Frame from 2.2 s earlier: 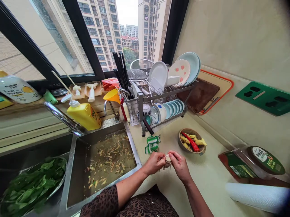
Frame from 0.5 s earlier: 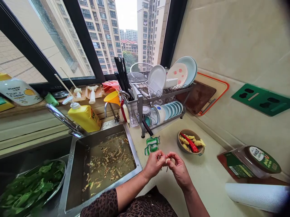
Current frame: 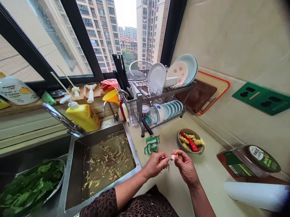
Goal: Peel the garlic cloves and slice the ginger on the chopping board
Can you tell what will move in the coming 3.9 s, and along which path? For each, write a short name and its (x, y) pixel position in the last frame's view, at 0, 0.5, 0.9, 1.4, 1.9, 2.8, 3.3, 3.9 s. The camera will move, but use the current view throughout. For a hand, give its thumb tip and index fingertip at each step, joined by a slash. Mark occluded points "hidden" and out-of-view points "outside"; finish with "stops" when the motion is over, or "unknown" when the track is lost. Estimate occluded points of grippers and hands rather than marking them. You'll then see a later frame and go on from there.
partial garlic bulb with stalk: (167, 161) (167, 164) (168, 161) (170, 161) (167, 160) (166, 156) (162, 157) (175, 162)
plump unpeeled garlic clove: hidden hidden hidden hidden hidden hidden (175, 150) (178, 158)
left hand: (169, 158)/(168, 164) (169, 164)/(169, 169) (169, 163)/(168, 170) (172, 158)/(171, 165) (167, 158)/(167, 165) (166, 157)/(167, 162) (163, 157)/(164, 158) (177, 161)/(175, 167)
right hand: (176, 157)/(175, 154) (170, 160)/(170, 161) (168, 161)/(167, 158) (173, 159)/(172, 158) (179, 155)/(178, 151) (171, 156)/(166, 155) (177, 150)/(177, 145) (181, 158)/(181, 156)

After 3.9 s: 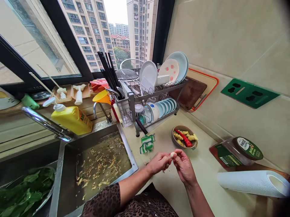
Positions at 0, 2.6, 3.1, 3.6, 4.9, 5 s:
green jar lid: (248, 148) (214, 141) (212, 139) (213, 138) (216, 140) (218, 140)
clear plastic jar with green label: (229, 154) (229, 154) (211, 150) hidden (202, 149) (202, 149)
plump unpeeled garlic clove: (173, 155) (193, 183) stops
left hand: (170, 157)/(169, 164) (180, 146)/(180, 152) (199, 148)/(199, 135) unknown
right hand: (174, 154)/(175, 153) (210, 133)/(219, 132) (203, 141)/(211, 132) (203, 139)/(214, 132) (211, 151)/(209, 130) (211, 150)/(211, 128)

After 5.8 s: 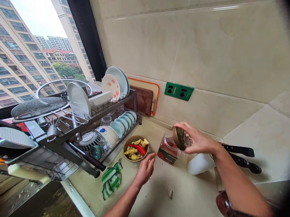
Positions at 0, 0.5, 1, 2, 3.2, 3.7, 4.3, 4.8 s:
green jar lid: (180, 138) (186, 193) (187, 200) (187, 200) (187, 200) hidden hidden hidden
partial garlic bulb with stalk: hidden hidden (160, 181) outside hidden hidden hidden hidden
plump unpeeled garlic clove: (170, 193) (180, 195) (194, 197) hidden hidden hidden hidden hidden
slender garlic clove: hidden hidden hidden hidden (92, 216) (92, 215) outside outside
left hand: (155, 158)/(156, 155) (169, 198)/(172, 192) (164, 175)/(165, 183) (113, 204)/(120, 205) (89, 215)/outside (91, 213)/outside outside outside
right hand: (187, 152)/(173, 129) (193, 208)/(183, 181) (205, 183)/(194, 179) (165, 139)/(169, 144) (95, 216)/(96, 205) (94, 215)/(96, 209) outside outside

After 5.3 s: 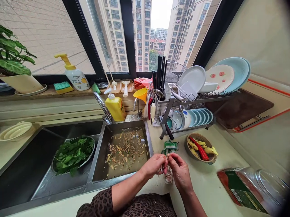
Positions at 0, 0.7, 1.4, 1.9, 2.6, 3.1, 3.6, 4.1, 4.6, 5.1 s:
slender garlic clove: (167, 156) (165, 153) (156, 156) (156, 160) (158, 157) (157, 156) (158, 156) (161, 157) (161, 158) (163, 159)
left hand: (166, 161)/(166, 166) (166, 155)/(165, 162) (158, 157)/(159, 162) (159, 160)/(159, 163) (159, 156)/(160, 157) (161, 158)/(160, 156) (162, 155)/(160, 157) (163, 160)/(164, 160) (163, 160)/(164, 163) (165, 160)/(163, 167)
right hand: (171, 158)/(170, 155) (168, 157)/(168, 154) (156, 160)/(157, 159) (157, 162)/(155, 161) (160, 160)/(157, 158) (162, 159)/(157, 156) (162, 159)/(158, 157) (164, 160)/(162, 158) (164, 161)/(161, 163) (165, 160)/(164, 160)

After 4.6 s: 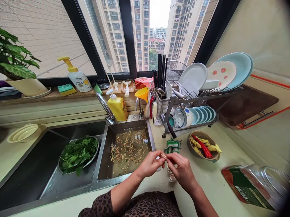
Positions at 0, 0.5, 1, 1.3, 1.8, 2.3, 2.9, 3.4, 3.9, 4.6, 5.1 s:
left hand: (166, 158)/(167, 161) (168, 158)/(166, 165) (170, 157)/(167, 169) (172, 160)/(169, 170) (168, 162)/(164, 169) (167, 160)/(165, 169) (165, 160)/(160, 168) (163, 161)/(162, 167) (166, 157)/(168, 164) (166, 156)/(163, 165) (164, 155)/(163, 164)
right hand: (168, 159)/(165, 161) (169, 158)/(167, 159) (171, 159)/(168, 158) (171, 161)/(165, 160) (170, 163)/(160, 158) (168, 160)/(160, 155) (166, 161)/(158, 156) (171, 154)/(170, 152) (170, 159)/(168, 156) (168, 160)/(165, 157) (168, 160)/(164, 157)

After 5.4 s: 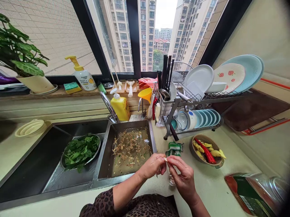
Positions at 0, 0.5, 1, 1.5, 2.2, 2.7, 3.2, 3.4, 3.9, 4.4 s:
right hand: (170, 165)/(165, 161) (169, 164)/(165, 161) (168, 162)/(165, 158) (167, 162)/(163, 157) (164, 161)/(163, 158) (166, 158)/(164, 158) (166, 160)/(165, 160) (167, 160)/(165, 156) stops

